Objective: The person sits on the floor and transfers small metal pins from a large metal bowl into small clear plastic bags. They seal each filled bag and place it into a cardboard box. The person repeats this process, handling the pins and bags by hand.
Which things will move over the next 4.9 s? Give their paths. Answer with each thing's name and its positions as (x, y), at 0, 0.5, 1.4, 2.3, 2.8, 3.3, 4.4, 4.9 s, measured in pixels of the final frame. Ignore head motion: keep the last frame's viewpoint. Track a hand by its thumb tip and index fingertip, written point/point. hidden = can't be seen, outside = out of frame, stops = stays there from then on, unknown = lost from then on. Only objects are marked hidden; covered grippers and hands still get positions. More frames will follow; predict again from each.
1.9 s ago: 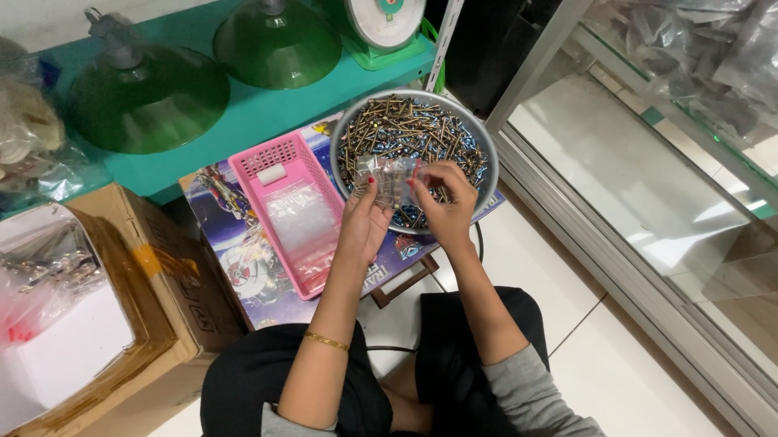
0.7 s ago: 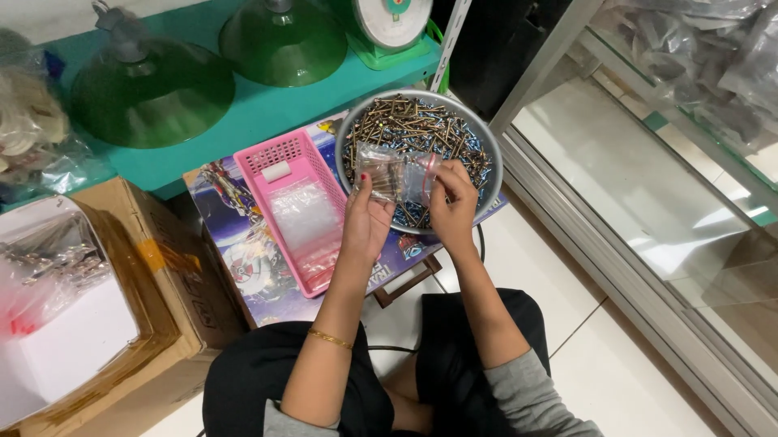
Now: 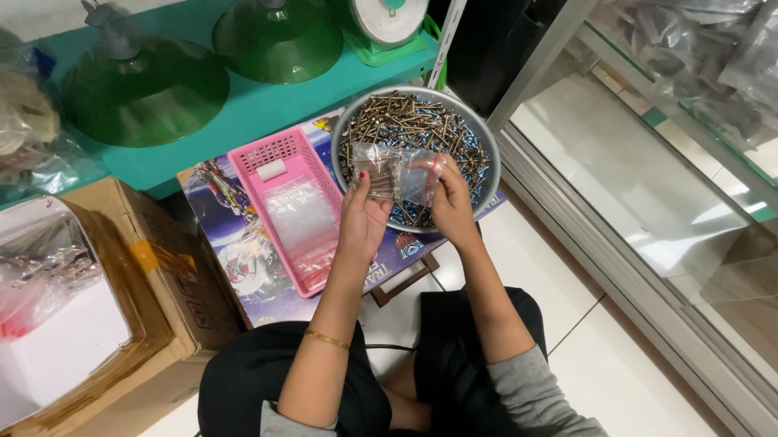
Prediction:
clear zip bag filled with metal pins: (396, 174) (409, 177) (428, 180) (424, 179) (424, 176) (422, 178) (414, 161) (411, 152)
left hand: (362, 173)/(369, 168) (370, 173)/(382, 164) (399, 180)/(400, 171) (391, 180)/(394, 180) (398, 180)/(396, 174) (408, 199)/(402, 178) (409, 192)/(404, 188) (410, 185)/(399, 178)
right hand: (437, 181)/(409, 161) (454, 168)/(426, 158) (471, 170)/(442, 153) (465, 172)/(438, 155) (444, 197)/(434, 161) (446, 190)/(427, 176) (414, 181)/(421, 171) (406, 187)/(414, 172)

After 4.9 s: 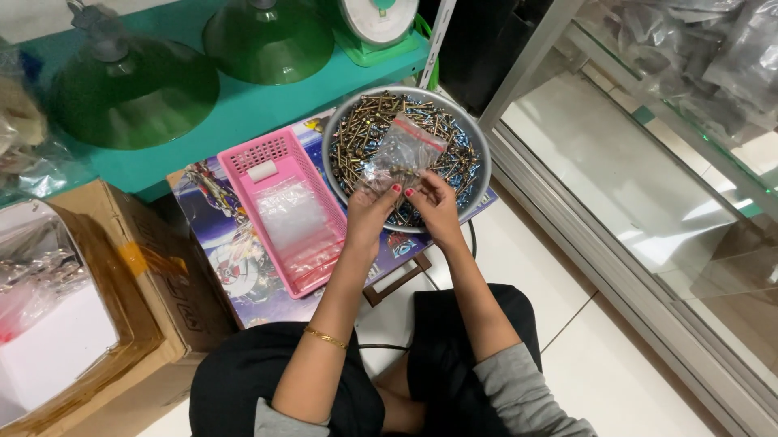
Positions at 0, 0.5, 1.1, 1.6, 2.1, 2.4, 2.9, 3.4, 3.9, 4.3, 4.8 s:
clear zip bag filled with metal pins: (405, 153) (399, 147) (400, 148) (393, 152) (403, 161) (418, 172) (415, 195) (417, 196) (415, 195) (413, 200) (408, 204)
left hand: (404, 186)/(394, 179) (391, 182)/(383, 178) (393, 184)/(388, 178) (393, 186)/(385, 177) (399, 184)/(391, 172) (408, 191)/(404, 177) (409, 187)/(407, 176) (406, 181)/(409, 171) (399, 184)/(398, 182) (400, 188)/(397, 186) (403, 192)/(404, 188)
right hand: (400, 189)/(408, 173) (393, 200)/(401, 171) (403, 196)/(410, 184) (409, 191)/(411, 185) (411, 186)/(410, 186) (423, 179)/(423, 174) (429, 181)/(429, 183) (438, 177)/(438, 174) (433, 176)/(435, 174) (426, 186)/(427, 180) (409, 191)/(410, 189)

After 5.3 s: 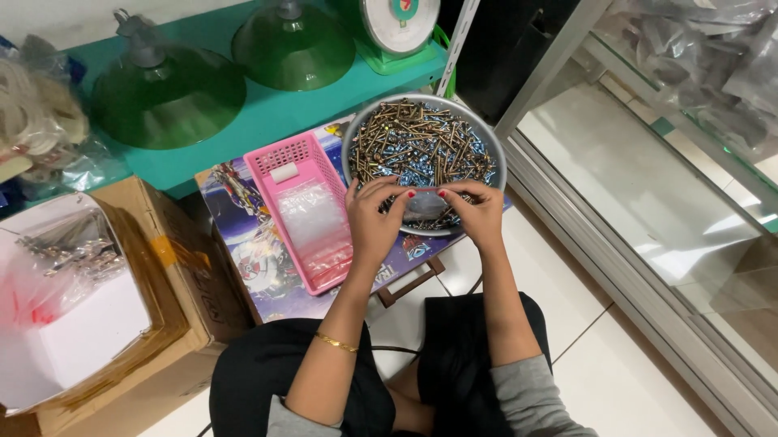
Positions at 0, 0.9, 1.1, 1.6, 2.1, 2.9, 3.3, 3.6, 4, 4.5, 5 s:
clear zip bag filled with metal pins: (424, 204) (432, 200) (423, 200) (426, 173) (421, 170) (405, 162) (403, 162) (405, 160) (400, 162) (352, 179) (167, 216)
left hand: (411, 193)/(411, 193) (421, 196)/(423, 202) (400, 180)/(403, 176) (411, 206)/(407, 183) (397, 204)/(400, 179) (389, 196)/(384, 167) (396, 206)/(388, 168) (387, 202)/(386, 170) (378, 186)/(379, 169) (333, 175)/(347, 170) (132, 215)/(154, 185)
right hand: (440, 194)/(442, 193) (413, 221)/(430, 183) (409, 231)/(411, 211) (411, 203)/(414, 187) (409, 206)/(415, 186) (411, 205)/(412, 188) (410, 205)/(414, 190) (410, 206)/(411, 191) (410, 206)/(411, 193) (395, 190)/(389, 190) (226, 205)/(228, 203)

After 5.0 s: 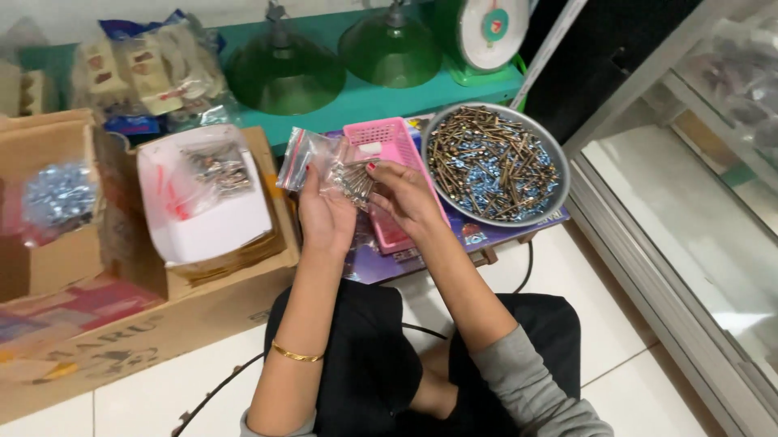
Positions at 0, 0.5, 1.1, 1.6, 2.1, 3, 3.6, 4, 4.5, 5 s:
clear zip bag filled with metal pins: (328, 169) (255, 165) (254, 170) (227, 170) (241, 175) (246, 177) (241, 175) (239, 169) (238, 180) (250, 174)
left hand: (308, 161)/(327, 142) (219, 163)/(247, 154) (209, 169)/(222, 170) (246, 199)/(185, 175) (264, 222)/(231, 181) (266, 227)/(233, 186) (264, 233)/(230, 185) (253, 233)/(220, 188) (240, 214)/(243, 209) (267, 218)/(252, 214)
right hand: (372, 170)/(372, 169) (285, 155)/(290, 140) (283, 158)/(273, 152) (251, 143)/(252, 133) (266, 205)/(225, 164) (238, 202)/(218, 178) (243, 193)/(225, 170) (258, 199)/(224, 156) (270, 174)/(259, 184) (280, 210)/(283, 216)

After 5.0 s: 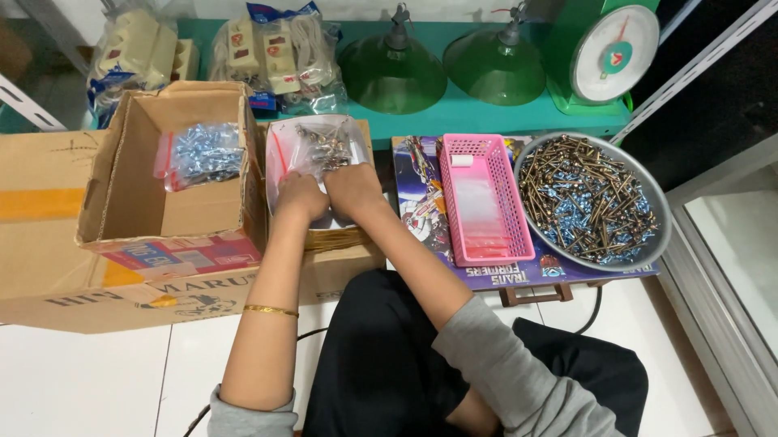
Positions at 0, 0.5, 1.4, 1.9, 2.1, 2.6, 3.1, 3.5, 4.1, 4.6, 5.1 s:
empty clear zip bag with red seal: hidden hidden (474, 207) (474, 207) (474, 207) (482, 212) (492, 211) (491, 211) (487, 206) (506, 208) (548, 191)
left hand: (324, 193)/(309, 188) (310, 173)/(314, 175) (463, 215)/(478, 207) (466, 225)/(482, 218) (468, 226)/(483, 219) (469, 228)/(484, 224) (484, 220)/(490, 202) (490, 224)/(482, 210) (474, 219)/(463, 201) (478, 213)/(453, 194) (535, 174)/(543, 166)
right hand: (339, 187)/(339, 194) (322, 168)/(337, 177) (480, 212)/(470, 209) (475, 251)/(476, 236) (472, 250)/(476, 237) (484, 237)/(480, 240) (499, 223)/(485, 226) (504, 217)/(490, 210) (505, 218)/(495, 207) (538, 213)/(535, 200) (566, 221)/(572, 205)

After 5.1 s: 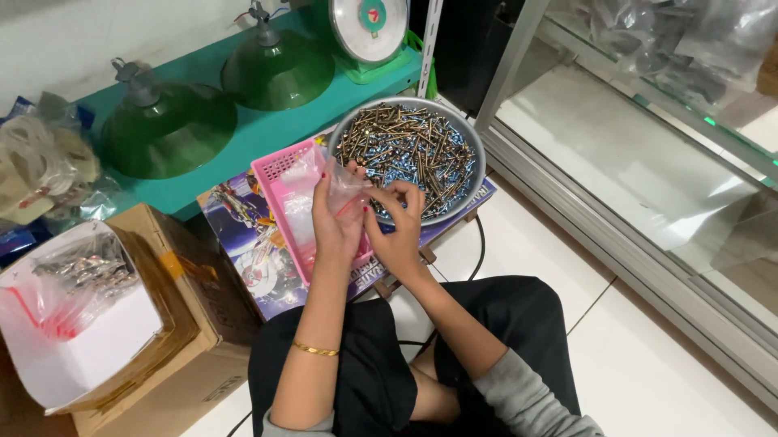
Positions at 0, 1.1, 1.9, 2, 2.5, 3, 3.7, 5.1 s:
empty clear zip bag with red seal: (339, 185) (341, 189) (336, 188) (336, 189) (331, 202) (325, 204) (334, 198) (384, 213)
left hand: (323, 173)/(333, 159) (315, 190)/(339, 175) (342, 193)/(333, 174) (341, 195)/(334, 177) (319, 192)/(323, 180) (307, 190)/(315, 182) (310, 183)/(331, 181) (414, 234)/(382, 183)
right hand: (368, 205)/(361, 190) (367, 238)/(346, 221) (357, 247)/(338, 230) (354, 249)/(334, 231) (357, 247)/(330, 231) (398, 191)/(379, 184) (360, 212)/(355, 210) (398, 218)/(393, 223)

